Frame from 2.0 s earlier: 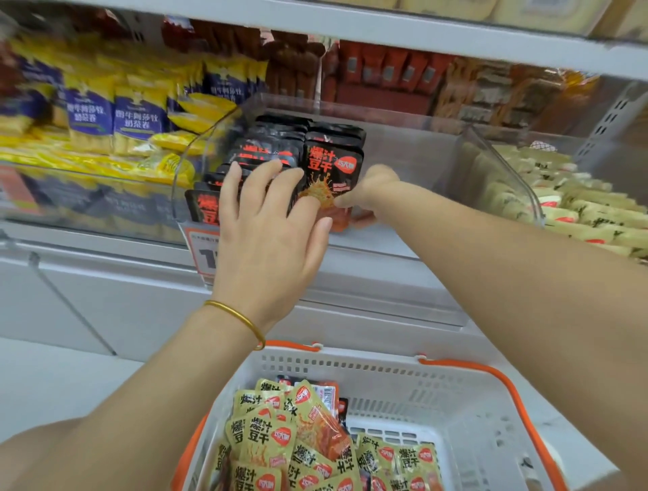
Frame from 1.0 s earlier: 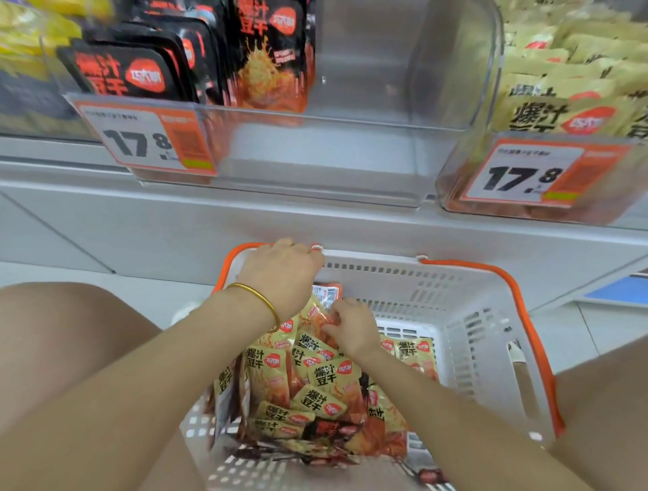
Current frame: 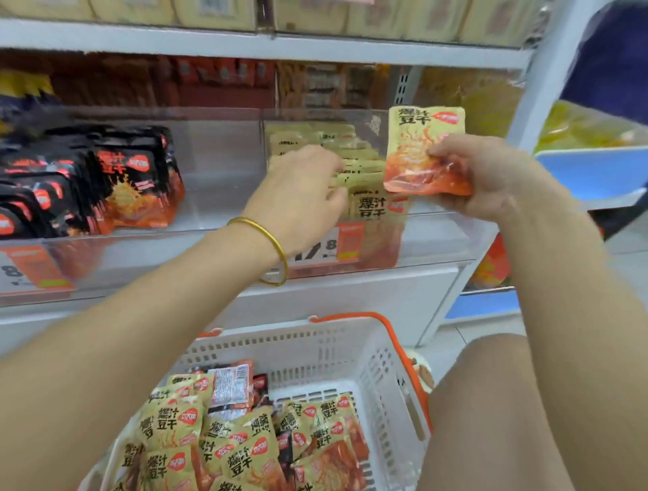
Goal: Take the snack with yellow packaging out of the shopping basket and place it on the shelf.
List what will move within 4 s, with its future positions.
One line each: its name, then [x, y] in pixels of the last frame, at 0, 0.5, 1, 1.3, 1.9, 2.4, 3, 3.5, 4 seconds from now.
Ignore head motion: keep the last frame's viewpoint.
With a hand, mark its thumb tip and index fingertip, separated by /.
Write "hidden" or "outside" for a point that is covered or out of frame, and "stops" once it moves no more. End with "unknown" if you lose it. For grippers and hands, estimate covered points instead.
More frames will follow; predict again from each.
yellow snack packet: [426, 151] [388, 148] [375, 142] [374, 139] [374, 139] [374, 139] [374, 139] [374, 139] hidden
yellow snack packet: hidden hidden hidden hidden [263, 424] [253, 393] [322, 274] [413, 160] [372, 147]
left hand: [344, 181]/[341, 167] [384, 168]/[373, 149] [379, 161]/[370, 149] [343, 219]/[350, 215] [230, 363]/[232, 362] [236, 371]/[243, 354] [304, 250]/[304, 253] [381, 158]/[365, 151] [372, 170]/[365, 150]
right hand: [424, 155]/[428, 149] [393, 148]/[392, 148] [384, 154]/[393, 148] [382, 157]/[397, 161] [263, 416]/[275, 410] [254, 366]/[258, 369] [333, 272]/[321, 257] [405, 157]/[419, 145] [383, 154]/[388, 150]

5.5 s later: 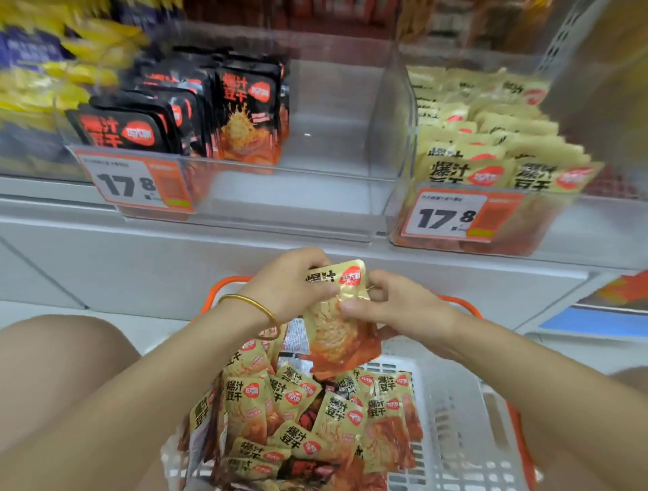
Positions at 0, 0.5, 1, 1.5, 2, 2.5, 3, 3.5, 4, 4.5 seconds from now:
yellow snack packet: [339, 318] outside [526, 105] [540, 95] [540, 95] [540, 95] [540, 95] [540, 95] hidden hidden
yellow snack packet: hidden [240, 345] [240, 345] [240, 345] [266, 344] [270, 347] [342, 319] outside [531, 114] [533, 103]
left hand: [338, 287]/[330, 283] [571, 78]/[549, 56] [558, 120]/[538, 88] [574, 96]/[555, 76] [273, 316]/[273, 298] [254, 308]/[258, 292] [339, 291]/[333, 287] [573, 93]/[552, 78] [572, 126]/[551, 96] [579, 117]/[556, 95]
right hand: [337, 308]/[337, 297] outside [534, 113]/[537, 107] [578, 94]/[601, 95] [300, 349]/[305, 341] [279, 337]/[282, 329] [339, 315]/[330, 294] outside [543, 109]/[542, 108] [541, 120]/[566, 108]

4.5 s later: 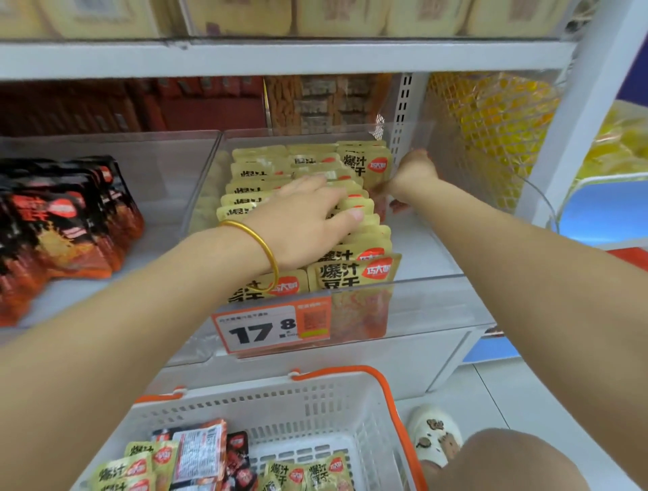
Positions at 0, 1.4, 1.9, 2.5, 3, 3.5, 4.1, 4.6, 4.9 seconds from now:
yellow snack packet: [127, 486] [142, 470] [465, 189] [370, 176] [368, 177] [354, 178] stops
yellow snack packet: hidden [145, 481] [145, 481] [145, 481] [145, 481] [145, 481] [167, 482] [194, 442] [321, 298]
left hand: [362, 205]/[353, 177] [100, 434]/[113, 423] [325, 186]/[323, 159] [370, 214]/[357, 183] [368, 209]/[357, 179] outside/[96, 461] [75, 487]/[88, 447] [146, 435]/[136, 427] [232, 269]/[221, 233]
right hand: [373, 187]/[390, 173] [103, 466]/[111, 441] [447, 191]/[458, 180] [380, 183]/[379, 186] [380, 201]/[393, 197] [166, 469]/[171, 448] [167, 450]/[152, 464] [142, 453]/[159, 429] [298, 331]/[289, 298]

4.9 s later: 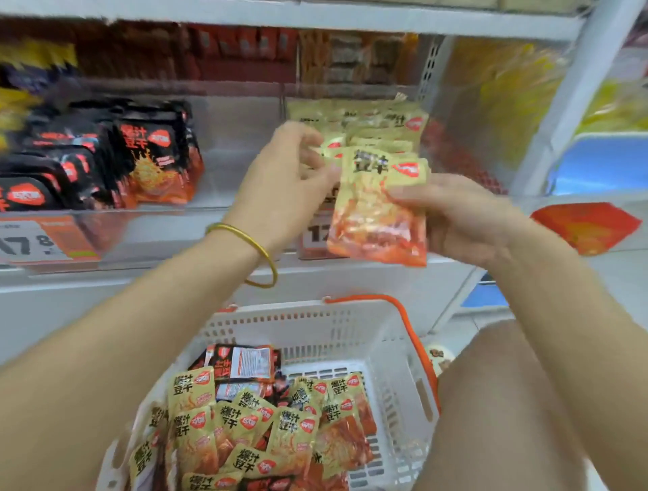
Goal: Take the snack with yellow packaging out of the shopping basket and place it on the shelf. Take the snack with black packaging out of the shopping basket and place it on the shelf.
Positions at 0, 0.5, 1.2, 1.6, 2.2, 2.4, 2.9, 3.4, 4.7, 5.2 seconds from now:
yellow snack packet: [380, 207] [417, 146] [409, 139] [416, 128] stops
black snack packet: [241, 361] [241, 361] [241, 361] [241, 361] [236, 366] [255, 353] [175, 262] [167, 166] [106, 186] [106, 186]
black snack packet: hidden hidden hidden hidden hidden [231, 380] [231, 380] [231, 380] [222, 373] [172, 324]
left hand: [338, 163]/[328, 140] [399, 141]/[382, 121] [404, 131]/[389, 114] [275, 294]/[287, 283] [190, 330]/[199, 320] [195, 326]/[201, 312] [141, 208]/[133, 190] [103, 192]/[108, 196] [169, 318]/[169, 312] [166, 311]/[168, 313]
right hand: [385, 201]/[370, 191] [409, 157]/[424, 143] [416, 149]/[432, 138] [308, 265]/[313, 259] [237, 381]/[245, 358] [260, 349]/[252, 346] [165, 286]/[156, 261] [156, 186]/[180, 175] [236, 371]/[243, 361] [182, 317]/[193, 306]

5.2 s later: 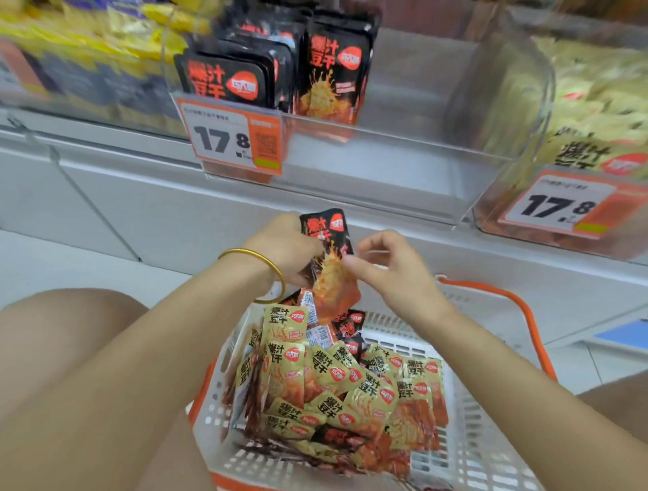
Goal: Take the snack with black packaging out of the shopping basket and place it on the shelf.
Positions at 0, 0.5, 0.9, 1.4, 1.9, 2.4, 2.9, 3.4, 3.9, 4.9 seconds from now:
black snack packet: [330, 263] [374, 36] [334, 83] [330, 81] [341, 82] [341, 82] [341, 82] [341, 82] hidden hidden
black snack packet: hidden [347, 323] [347, 323] [347, 323] [347, 323] [352, 325] [386, 308] [426, 68] [336, 88] [331, 85]
left hand: [322, 248]/[323, 251] [305, 61]/[302, 55] [303, 93]/[291, 98] [302, 86]/[293, 91] [358, 271]/[354, 267] [361, 298]/[353, 292] [380, 280]/[374, 257] [342, 24]/[339, 20] [311, 89]/[301, 99] [378, 311]/[368, 312]
right hand: [341, 258]/[352, 251] [356, 64]/[364, 48] [324, 103]/[345, 106] [334, 115]/[355, 105] [384, 305]/[389, 301] [353, 340]/[353, 338] [411, 273]/[408, 272] [410, 81]/[421, 59] [325, 109]/[354, 113] [417, 346]/[422, 355]

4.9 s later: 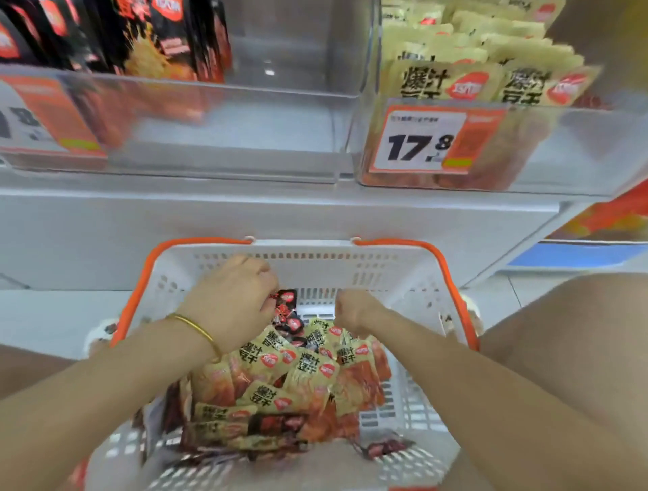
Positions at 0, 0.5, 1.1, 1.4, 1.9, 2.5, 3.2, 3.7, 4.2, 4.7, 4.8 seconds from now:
black snack packet: [286, 307] [280, 310] [277, 279] [216, 108] [164, 43] [160, 48] [160, 48] [160, 48] [160, 48] hidden hidden
black snack packet: hidden hidden hidden [266, 304] [266, 304] [266, 304] [279, 309] [295, 296] [220, 205] [178, 62] [176, 58]
left hand: [275, 292]/[273, 293] [261, 289]/[261, 285] [279, 246]/[264, 246] [164, 51]/[149, 42] [82, 33]/[100, 55] [70, 42]/[97, 48] [249, 271]/[248, 262] [250, 267]/[253, 247] [210, 154]/[200, 120] [73, 50]/[78, 52] [72, 48]/[82, 54]
right hand: [340, 314]/[345, 323] [290, 323]/[297, 319] [295, 245]/[298, 241] [200, 162]/[193, 137] [173, 81]/[192, 75] [146, 20]/[201, 32] [281, 311]/[287, 307] [303, 278]/[304, 282] [223, 233]/[216, 218] [182, 95]/[205, 71] [176, 90]/[203, 73]

